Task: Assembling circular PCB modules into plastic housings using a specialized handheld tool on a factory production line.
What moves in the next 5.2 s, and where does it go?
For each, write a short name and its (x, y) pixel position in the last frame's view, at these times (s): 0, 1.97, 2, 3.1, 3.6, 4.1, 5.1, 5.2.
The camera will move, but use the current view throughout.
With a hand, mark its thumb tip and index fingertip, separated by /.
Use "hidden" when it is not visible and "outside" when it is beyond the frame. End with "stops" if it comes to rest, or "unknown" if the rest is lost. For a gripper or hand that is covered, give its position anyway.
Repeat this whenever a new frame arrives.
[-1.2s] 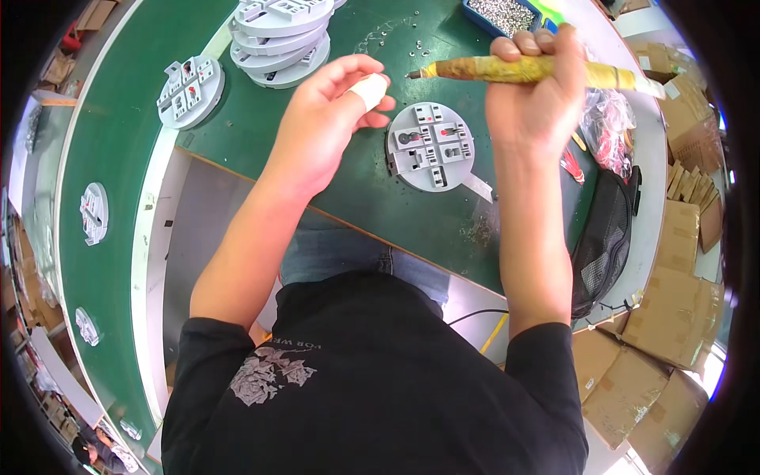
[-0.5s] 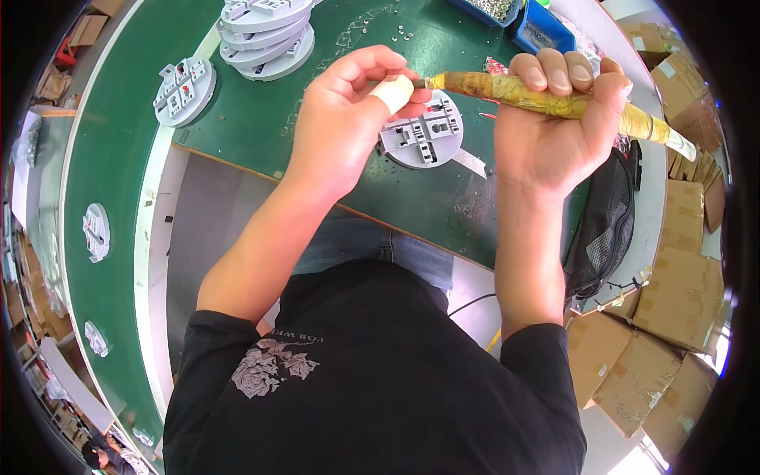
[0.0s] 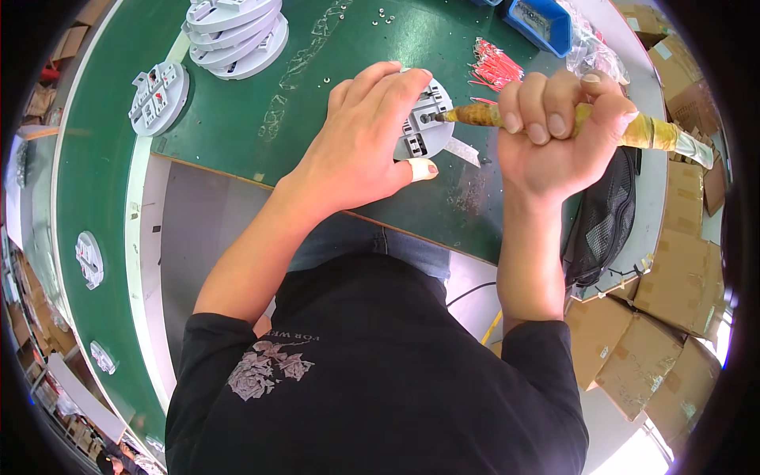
yellow tape-wrapped hand tool: (576, 120) (500, 127) (498, 127) (520, 123) (490, 158) (489, 147) (427, 136) (432, 153)
round grey plastic housing: (413, 115) (398, 199) (395, 199) (404, 213) (419, 204) (386, 235) (320, 205) (285, 189)
left hand: (428, 163)/(429, 83) (346, 156)/(358, 58) (346, 153)/(357, 58) (374, 173)/(376, 61) (386, 167)/(370, 49) (324, 160)/(371, 83) (283, 160)/(288, 105) (254, 154)/(246, 102)
right hand: (634, 113)/(582, 78) (411, 122)/(417, 105) (410, 123)/(417, 107) (414, 136)/(432, 117) (422, 136)/(432, 120) (395, 174)/(406, 133) (367, 182)/(381, 156) (395, 182)/(410, 159)

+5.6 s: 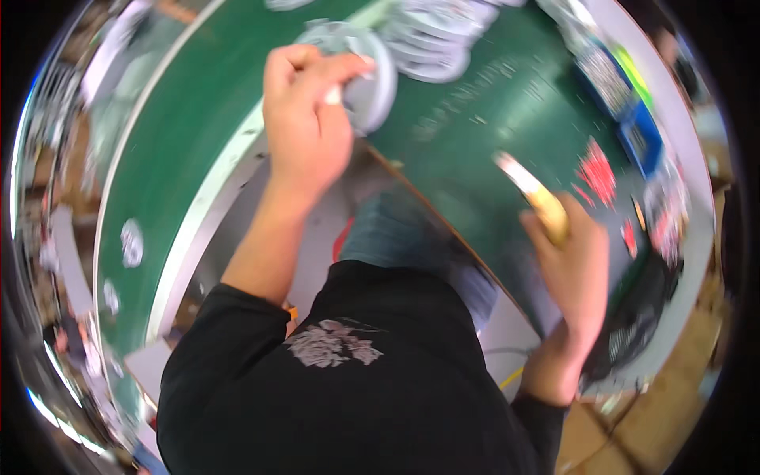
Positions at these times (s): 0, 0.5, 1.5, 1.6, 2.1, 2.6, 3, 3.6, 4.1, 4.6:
yellow tape-wrapped hand tool: (545, 208) (625, 232) (626, 203) (632, 205) (626, 201) (616, 204) (611, 195) (588, 231) (674, 245) (590, 119)
round grey plastic housing: (350, 78) (173, 132) stops
round grey plastic housing: hidden (144, 258) (293, 42) (374, 54) (528, 155) (561, 187) (562, 192) (545, 207) (563, 171) (542, 188)
left hand: (327, 81)/(363, 65) (146, 227)/(130, 228) (278, 47)/(314, 20) (362, 49)/(382, 33) (537, 157)/(541, 103) (566, 189)/(592, 154) (563, 194)/(592, 173) (568, 197)/(572, 159) (562, 208)/(582, 195) (511, 211)/(526, 202)
right hand: (532, 217)/(547, 213) (602, 232)/(606, 230) (607, 205)/(610, 204) (609, 205)/(613, 202) (607, 208)/(610, 205) (583, 204)/(585, 199) (592, 209)/(598, 199) (575, 234)/(584, 212) (697, 228)/(697, 224) (597, 84)/(593, 85)

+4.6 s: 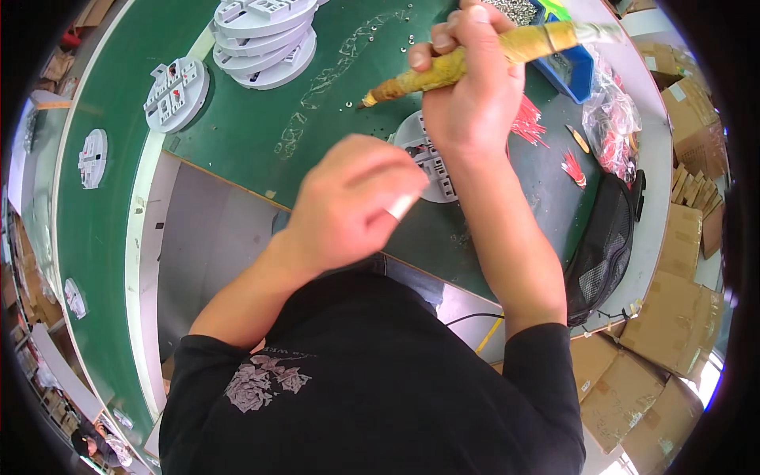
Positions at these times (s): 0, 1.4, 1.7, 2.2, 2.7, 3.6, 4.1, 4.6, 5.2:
yellow tape-wrapped hand tool: (481, 59) (603, 190) (605, 205) (577, 165) (545, 129) (664, 238) (522, 132) (539, 190) (491, 188)
round grey plastic housing: (433, 157) (433, 157) (450, 165) (434, 158) (424, 152) (442, 163) (425, 173) (420, 183) (413, 176)
short red wire: hidden hidden hidden hidden hidden hidden (438, 166) (470, 143) (443, 158)
left hand: (405, 197)/(418, 185) (461, 178)/(452, 95) (445, 204)/(477, 131) (433, 200)/(452, 127) (436, 198)/(451, 122) (464, 207)/(454, 110) (371, 195)/(428, 78) (380, 235)/(421, 94) (378, 224)/(400, 69)
right hand: (481, 12)/(476, 13) (662, 193)/(656, 168) (654, 203)/(647, 182) (605, 146)/(578, 112) (535, 113)/(507, 90) unknown

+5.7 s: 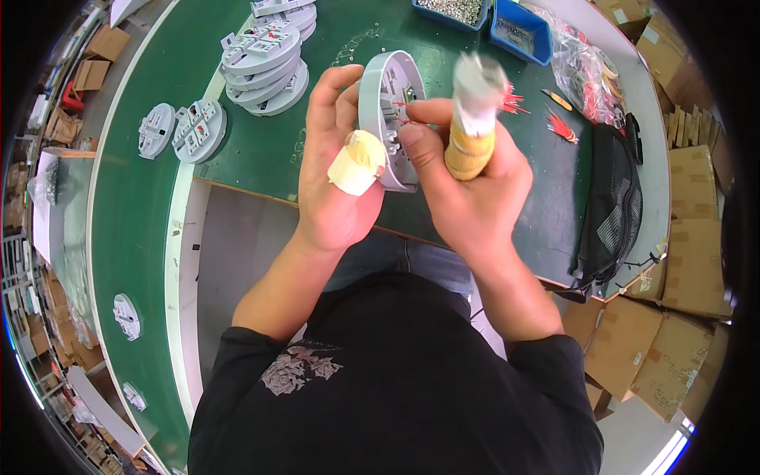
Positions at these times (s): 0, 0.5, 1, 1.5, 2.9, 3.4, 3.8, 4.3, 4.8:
yellow tape-wrapped hand tool: (470, 145) (469, 160) (471, 125) (454, 138) (493, 111) (477, 109) (479, 108) (504, 92) (458, 101)
round grey plastic housing: (393, 121) (389, 122) (391, 129) (393, 173) (113, 318) stops
round grey plastic housing: hidden hidden hidden hidden (127, 375) (79, 307) (198, 128) (325, 140) (390, 138)
short red wire: hidden hidden hidden hidden hidden hidden (469, 121) (465, 106) (411, 116)
left hand: (375, 147)/(355, 64) (390, 160)/(366, 71) (403, 184)/(376, 86) (382, 165)/(386, 113) (128, 369)/(117, 369) (79, 321)/(63, 287) (204, 134)/(182, 105) (313, 138)/(288, 93) (390, 137)/(383, 80)
right hand: (409, 132)/(422, 115) (409, 144)/(419, 114) (417, 132)/(420, 129) (413, 161)/(424, 144) (480, 129)/(492, 125) (487, 128)/(495, 126) (489, 126)/(498, 124) (476, 119)/(481, 115) (430, 125)/(436, 116)

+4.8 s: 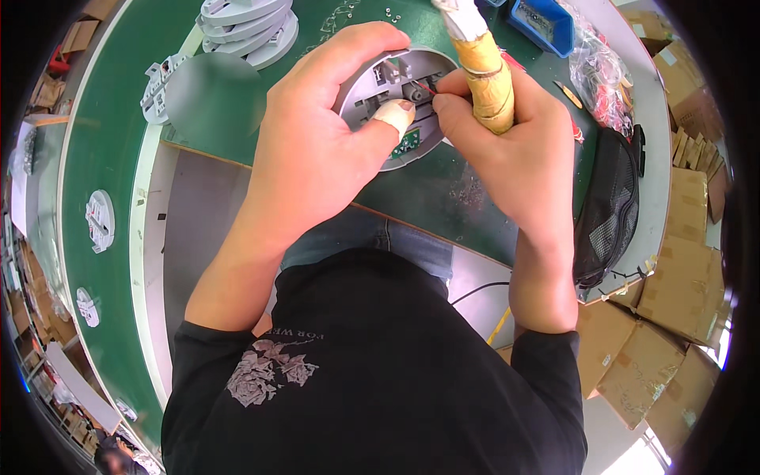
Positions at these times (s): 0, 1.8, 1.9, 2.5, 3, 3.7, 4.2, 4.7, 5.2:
yellow tape-wrapped hand tool: (487, 81) outside outside (483, 20) (514, 41) (573, 68) (539, 46) (584, 60) (515, 38)
round grey plastic housing: (398, 109) (394, 103) (394, 103) (394, 103) (394, 103) (426, 98) (436, 93) (468, 94) (439, 49)
short red wire: (424, 87) (402, 84) (402, 84) (402, 84) hidden hidden hidden hidden (458, 38)
left hand: (399, 109)/(401, 41) (400, 140)/(409, 132) (390, 126)/(396, 114) (334, 64)/(350, 51) (352, 64)/(365, 52) (436, 131)/(445, 66) (448, 131)/(451, 66) (481, 131)/(490, 67) (453, 28)/outside
right hand: (449, 102)/(456, 93) outside outside outside (587, 21)/outside (627, 59)/(571, 29) (521, 37)/(498, 49) (582, 33)/(566, 34) (481, 22)/(472, 24)

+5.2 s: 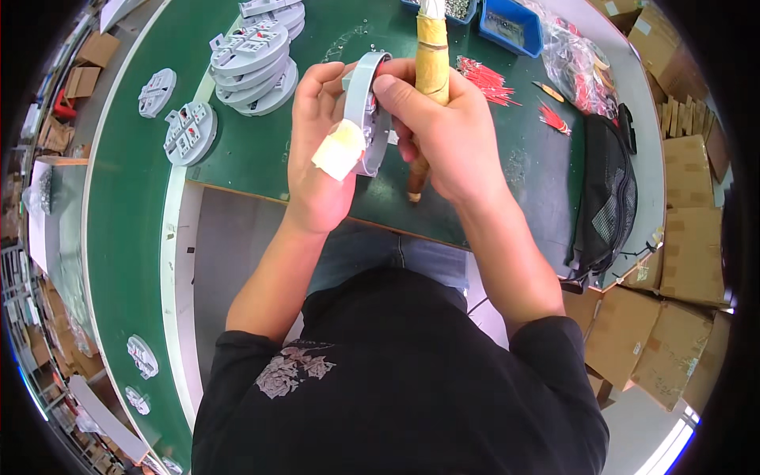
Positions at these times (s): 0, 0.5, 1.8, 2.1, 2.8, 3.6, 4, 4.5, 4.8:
yellow tape-wrapped hand tool: (431, 81) (428, 82) (434, 61) (411, 111) (395, 92) (506, 90) (570, 90) (505, 60) (476, 62)
round grey plastic housing: (369, 114) (354, 119) (347, 99) (349, 92) (328, 124) (91, 263) stops
round grey plastic housing: hidden hidden hidden hidden hidden (148, 375) (140, 355) (117, 171) (207, 87)
left hand: (348, 123)/(339, 64) (362, 136)/(329, 68) (336, 105)/(348, 52) (320, 100)/(342, 45) (316, 116)/(336, 78) (113, 298)/(95, 312) (125, 353)/(122, 354) (89, 194)/(103, 153) (158, 99)/(189, 69)
right hand: (386, 84)/(382, 85) (375, 82)/(377, 75) (376, 84)/(384, 78) (366, 99)/(378, 78) (354, 122)/(360, 103) (476, 96)/(474, 74) (526, 79)/(526, 77) (493, 77)/(503, 74) (481, 79)/(489, 72)

